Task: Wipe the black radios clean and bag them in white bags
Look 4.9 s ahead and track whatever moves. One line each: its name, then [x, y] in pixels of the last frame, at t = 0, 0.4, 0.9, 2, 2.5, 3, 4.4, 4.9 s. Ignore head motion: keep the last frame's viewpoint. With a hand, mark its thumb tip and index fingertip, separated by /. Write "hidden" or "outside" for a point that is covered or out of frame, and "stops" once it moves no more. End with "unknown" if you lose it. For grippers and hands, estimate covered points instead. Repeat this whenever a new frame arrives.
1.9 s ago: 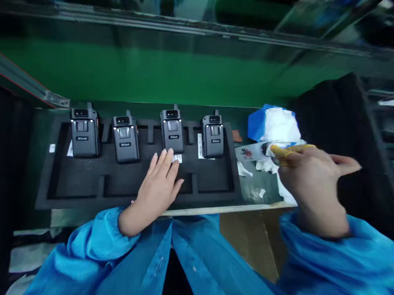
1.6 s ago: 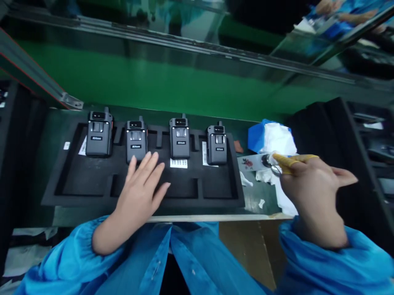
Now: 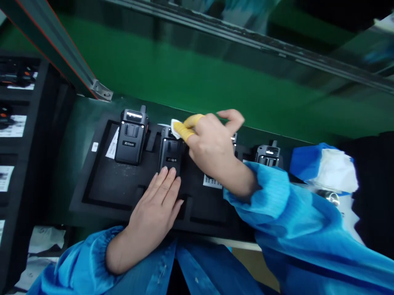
small white wipe: [175, 128] [193, 126] [190, 131] [182, 158] [159, 110] [150, 102] [135, 122] [125, 115]
left hand: [178, 196]/[180, 179] [178, 197]/[180, 179] [177, 197]/[181, 178] [175, 196]/[176, 184] [147, 183]/[144, 167] [142, 179]/[136, 161] stops
right hand: [185, 129]/[177, 133] [202, 128]/[192, 137] [202, 134]/[191, 142] [195, 164]/[190, 171] [170, 111]/[162, 115] [152, 102]/[159, 116] [140, 116]/[151, 128] [134, 110]/[141, 127]

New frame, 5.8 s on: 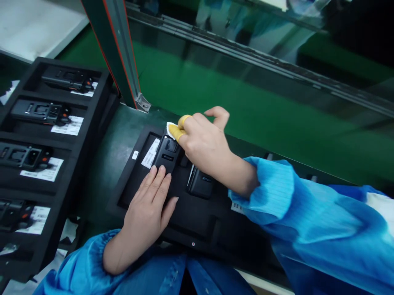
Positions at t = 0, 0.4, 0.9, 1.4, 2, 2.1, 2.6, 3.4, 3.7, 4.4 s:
small white wipe: [170, 129] [199, 136] [164, 157] [163, 162] outside outside outside [354, 289] [354, 289] hidden
small white wipe: hidden hidden hidden hidden [322, 257] [322, 257] [330, 261] outside outside [345, 191]
left hand: [173, 195]/[171, 176] [173, 195]/[172, 176] [174, 196]/[171, 175] [172, 196]/[172, 174] [170, 195]/[177, 174] [174, 201]/[189, 184] [228, 247]/[299, 264] [301, 267]/[310, 241] [294, 257]/[297, 236] [290, 251]/[297, 235]
right hand: [181, 131]/[179, 142] [208, 137]/[205, 148] [174, 162]/[172, 169] [174, 168]/[170, 168] outside outside [332, 270]/[309, 250] outside/[375, 265] outside/[363, 231] [345, 198]/[317, 195]

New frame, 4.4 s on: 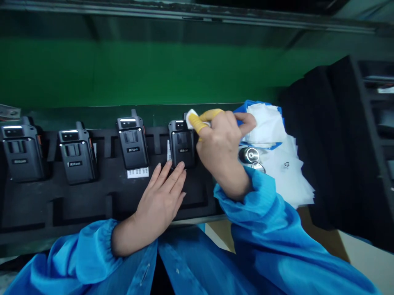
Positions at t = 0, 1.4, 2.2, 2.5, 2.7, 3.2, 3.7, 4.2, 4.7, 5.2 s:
small white wipe: [191, 119] [195, 128] [190, 143] [200, 147] [193, 139] [121, 125] [119, 123] [119, 119] [149, 118] [153, 125]
left hand: [182, 188]/[186, 172] [183, 188]/[187, 172] [183, 188]/[187, 172] [183, 191]/[187, 171] [170, 193]/[171, 172] [141, 187]/[145, 169] stops
right hand: [202, 124]/[194, 130] [208, 133]/[197, 139] [201, 149]/[191, 153] [210, 153]/[202, 161] [212, 149]/[203, 156] [131, 127]/[138, 137] [132, 128]/[137, 139] [135, 125]/[138, 133] [166, 126]/[161, 132] [172, 129]/[167, 136]

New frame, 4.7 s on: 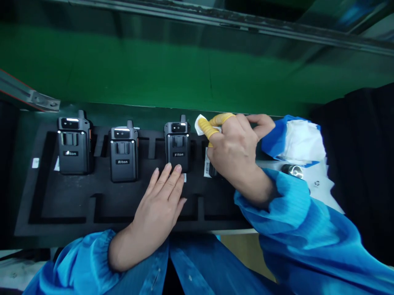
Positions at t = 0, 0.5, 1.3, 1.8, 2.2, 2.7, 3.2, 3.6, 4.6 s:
small white wipe: [200, 125] [204, 132] [193, 140] [117, 135] [125, 129] [144, 129] [142, 122] [146, 116] [122, 151]
left hand: [180, 193]/[184, 176] [181, 193]/[184, 176] [167, 202]/[167, 180] [134, 194]/[132, 172] [135, 194]/[130, 176] stops
right hand: [212, 133]/[201, 138] [219, 137]/[209, 144] [210, 150]/[194, 147] [123, 135]/[130, 144] [133, 130]/[136, 137] [148, 130]/[153, 139] [146, 120]/[151, 130] [150, 115]/[156, 126] [132, 156]/[139, 161]

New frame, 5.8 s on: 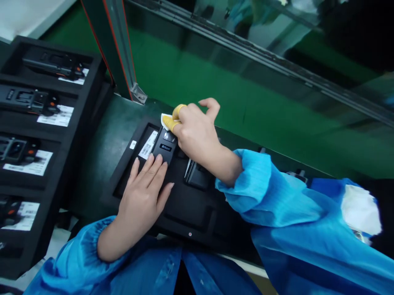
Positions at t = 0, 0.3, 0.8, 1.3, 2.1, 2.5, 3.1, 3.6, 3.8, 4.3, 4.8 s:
black radio: [166, 143] [166, 143] [166, 143] [166, 143] [166, 143] [166, 143] [167, 135] [163, 131] [160, 131] [154, 131] [154, 131]
black radio: [198, 172] [198, 172] [198, 172] [198, 172] [198, 172] [198, 172] [198, 172] [198, 172] [198, 172] [198, 172] [212, 159]
black radio: [298, 178] [298, 178] [298, 178] [298, 178] [298, 178] [298, 178] [282, 186] [296, 182] [281, 177] [299, 188] [299, 188]
small white wipe: [164, 121] [191, 122] [190, 128] [157, 147] [350, 232] [293, 237] [297, 246] stops
left hand: [168, 182]/[170, 164] [169, 181]/[168, 164] [169, 182]/[169, 165] [167, 183]/[168, 165] [170, 183]/[168, 157] [174, 169]/[154, 135] [168, 149]/[153, 142] [144, 129]/[165, 134] unknown
right hand: [175, 121]/[172, 131] [201, 122]/[195, 132] [198, 129]/[192, 136] [167, 152]/[166, 157] [374, 264]/[359, 245] [314, 251]/[300, 238] [277, 207]/[311, 196] [314, 204]/[298, 194] [297, 211]/[297, 192] [241, 196]/[283, 174] unknown

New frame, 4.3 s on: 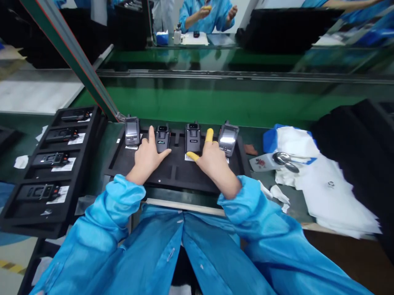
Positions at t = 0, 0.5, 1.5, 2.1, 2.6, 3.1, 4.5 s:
small white wipe: [279, 194] [279, 194] [279, 194] [300, 190] [266, 136] [217, 150] [220, 142]
left hand: [167, 149]/[148, 126] [161, 132]/[155, 131] [170, 150]/[160, 135] [218, 173]/[216, 156] [226, 172]/[224, 162] [225, 175]/[222, 161] [218, 176]/[212, 162]

